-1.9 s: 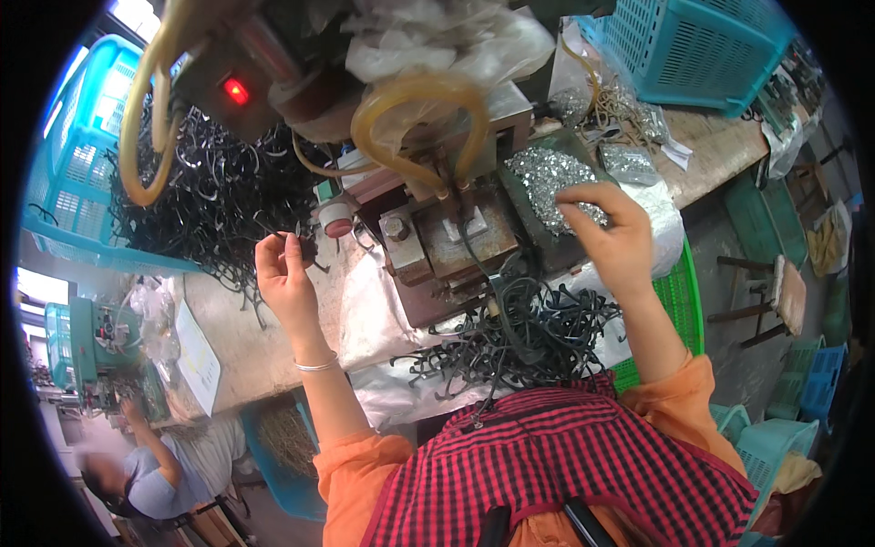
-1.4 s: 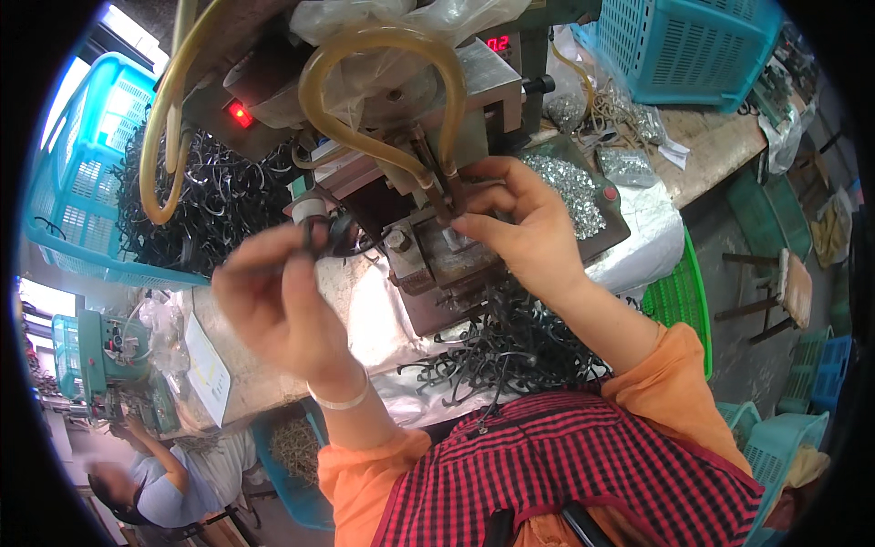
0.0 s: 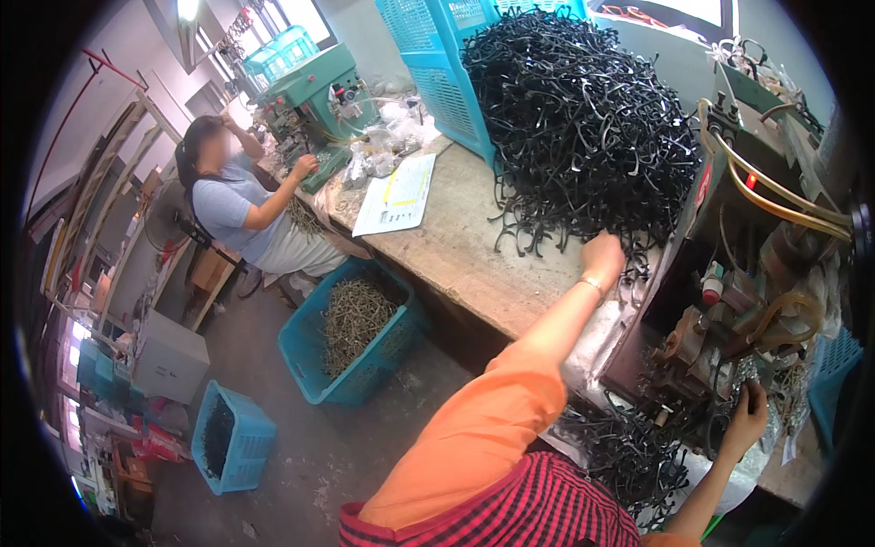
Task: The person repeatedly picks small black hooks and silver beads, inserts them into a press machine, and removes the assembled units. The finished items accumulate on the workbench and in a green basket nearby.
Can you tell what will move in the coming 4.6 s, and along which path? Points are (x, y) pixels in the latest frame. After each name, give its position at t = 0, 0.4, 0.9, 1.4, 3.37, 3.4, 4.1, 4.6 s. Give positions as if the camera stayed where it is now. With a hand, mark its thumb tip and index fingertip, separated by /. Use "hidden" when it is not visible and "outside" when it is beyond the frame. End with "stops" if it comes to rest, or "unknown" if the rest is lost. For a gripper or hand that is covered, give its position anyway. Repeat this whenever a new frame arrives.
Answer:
black plastic eyeglass frame: hidden (575, 257) (703, 268) (700, 415) hidden hidden hidden hidden
black plastic eyeglass frame: hidden hidden hidden hidden (644, 353) (657, 388) (687, 413) (675, 414)
left hand: (612, 250)/(610, 248) (590, 245)/(586, 243) (694, 257)/(699, 240) (689, 416)/(706, 415) (700, 348)/(707, 346) (699, 373)/(707, 377) (691, 422)/(708, 419) (571, 263)/(579, 261)
right hand: (748, 393)/(751, 385) (734, 378)/(741, 368) (726, 355)/(748, 331) (741, 401)/(748, 397) (731, 392)/(750, 371) (737, 400)/(756, 385) (752, 391)/(755, 389) (748, 394)/(755, 389)

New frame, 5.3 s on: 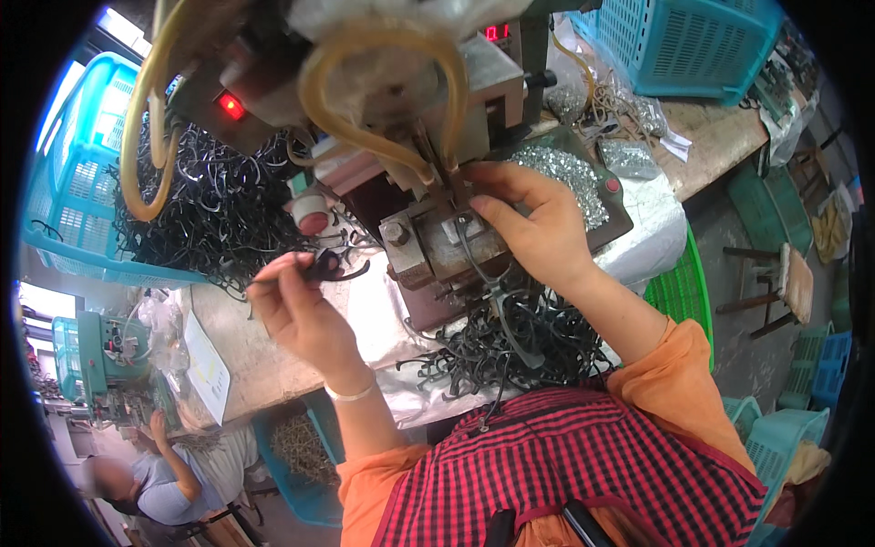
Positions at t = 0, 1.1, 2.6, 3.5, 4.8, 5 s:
black plastic eyeglass frame: (314, 271) (279, 234) (498, 294) (498, 294) hidden hidden
black plastic eyeglass frame: hidden hidden hidden (290, 274) (497, 293) (497, 293)
black plastic eyeglass frame: hidden hidden hidden hidden (327, 273) (352, 253)
left hand: (288, 269)/(287, 264) (294, 227)/(287, 223) (281, 280)/(277, 274) (283, 274)/(270, 274) (297, 265)/(290, 257) (347, 232)/(342, 246)
right hand: (477, 203)/(468, 181) (465, 214)/(476, 133) (589, 176)/(591, 165) (475, 210)/(479, 166) (573, 180)/(571, 172) (552, 177)/(549, 168)

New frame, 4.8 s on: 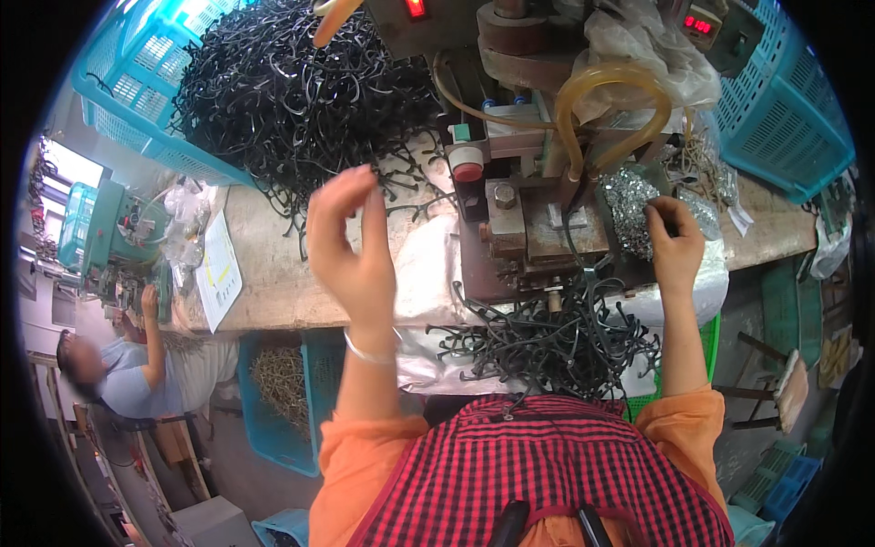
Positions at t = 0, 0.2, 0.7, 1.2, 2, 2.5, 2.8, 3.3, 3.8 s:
black plastic eyeglass frame: (413, 209) (417, 204) (405, 206) (422, 145) (582, 275) (589, 280) (589, 280) (589, 280) hidden
black plastic eyeglass frame: hidden hidden hidden hidden hidden (427, 177) (425, 187) (372, 203) (528, 297)
left hand: (383, 191)/(379, 180) (420, 182)/(409, 194) (411, 198)/(378, 168) (432, 157)/(394, 120) (580, 296)/(583, 289) (398, 160)/(397, 154) (426, 192)/(432, 181) (359, 192)/(358, 193) (547, 295)/(540, 289)
right hand: (652, 212)/(653, 204) (635, 202)/(635, 192) (583, 206)/(601, 158) (582, 200)/(588, 145) (626, 214)/(636, 205) (644, 208)/(644, 197) (653, 222)/(656, 216) (575, 202)/(586, 163) (625, 236)/(632, 208)

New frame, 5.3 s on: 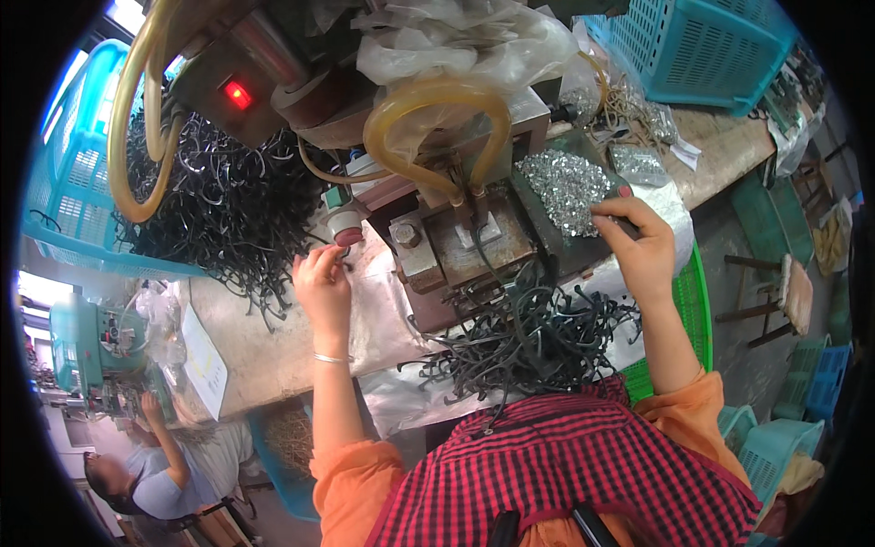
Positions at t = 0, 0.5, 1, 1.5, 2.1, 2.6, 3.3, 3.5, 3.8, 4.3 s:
black plastic eyeglass frame: (328, 257) (299, 256) (511, 302) (550, 290) (514, 295) (514, 295) hidden hidden hidden hidden
black plastic eyeglass frame: hidden hidden (345, 267) (345, 267) (347, 251) (324, 259) (506, 299) (504, 293) (527, 279) (535, 274)
left hand: (335, 262)/(340, 248) (291, 271)/(293, 230) (498, 275)/(531, 291) (527, 255)/(558, 261) (346, 274)/(344, 275) (305, 251)/(304, 250) (498, 303)/(506, 300) (509, 310)/(522, 302) (513, 316)/(524, 300) (340, 269)/(335, 263)
right hand: (600, 222)/(597, 211) (478, 223)/(478, 167) (578, 205)/(582, 195) (596, 175)/(595, 163) (578, 182)/(576, 171) (500, 210)/(502, 171) (584, 207)/(587, 191) (585, 192)/(588, 185) (579, 187)/(578, 173) (575, 187)/(572, 178)

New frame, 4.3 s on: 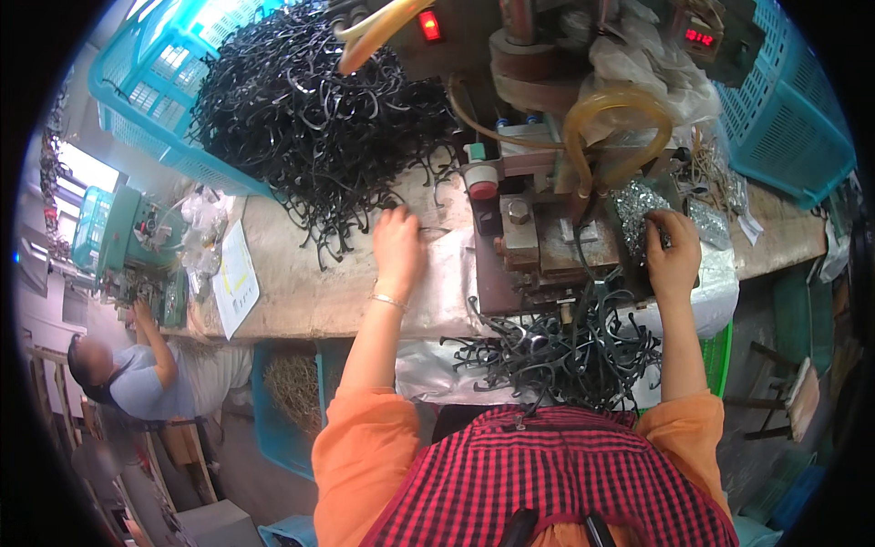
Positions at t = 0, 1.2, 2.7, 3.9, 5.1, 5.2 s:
black plastic eyeglass frame: (421, 230) (510, 307) (576, 302) hidden hidden hidden
black plastic eyeglass frame: hidden hidden (407, 208) (589, 293) (579, 301) (579, 301)
left hand: (415, 233)/(411, 226) (539, 289)/(542, 288) (403, 209)/(399, 208) (600, 305)/(599, 305) (410, 227)/(410, 225) (406, 220)/(409, 215)
right hand: (655, 226)/(654, 216) (631, 248)/(638, 216) (652, 252)/(652, 237) (651, 233)/(660, 223) (614, 231)/(616, 203) (605, 224)/(611, 191)

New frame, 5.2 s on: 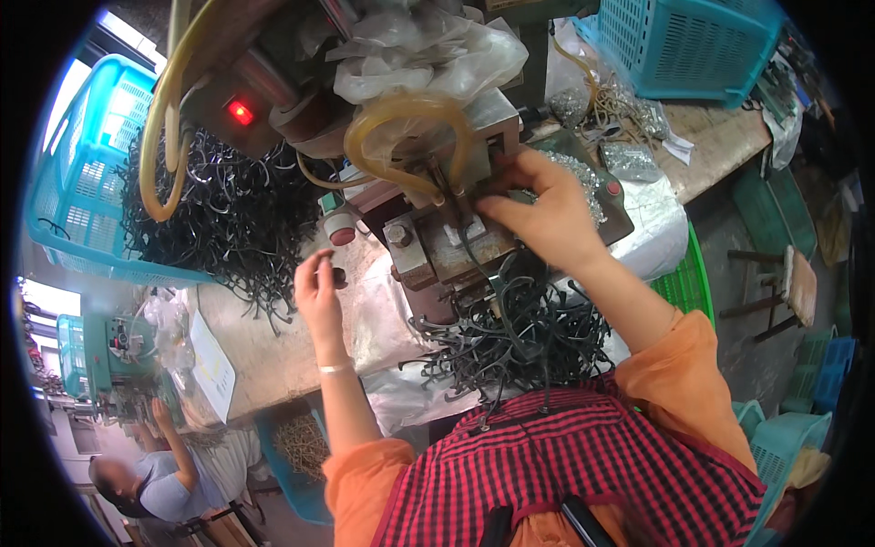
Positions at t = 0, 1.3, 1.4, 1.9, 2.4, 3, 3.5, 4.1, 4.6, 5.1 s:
black plastic eyeglass frame: (332, 275) (496, 280) (495, 289) (495, 289) (495, 289) hidden hidden hidden hidden hidden
black plastic eyeglass frame: hidden hidden hidden (270, 288) (333, 276) (372, 321) (496, 290) (496, 292) (496, 292) hidden
black plastic eyeglass frame: hidden hidden hidden hidden hidden hidden (321, 294) (321, 294) (318, 262) (294, 253)
left hand: (329, 267)/(330, 261) (509, 315)/(511, 294) (418, 319)/(403, 303) (282, 283)/(276, 287) (318, 270)/(315, 268) (391, 298)/(374, 289) (487, 306)/(504, 295) (302, 281)/(285, 281) (323, 267)/(318, 261) (289, 269)/(269, 259)
right hand: (496, 210)/(493, 175) (578, 176)/(577, 169) (583, 185)/(582, 178) (573, 192)/(573, 181) (491, 207)/(487, 189) (515, 224)/(510, 186) (554, 201)/(559, 194) (566, 179)/(567, 172) (534, 206)/(531, 187) (462, 236)/(470, 169)

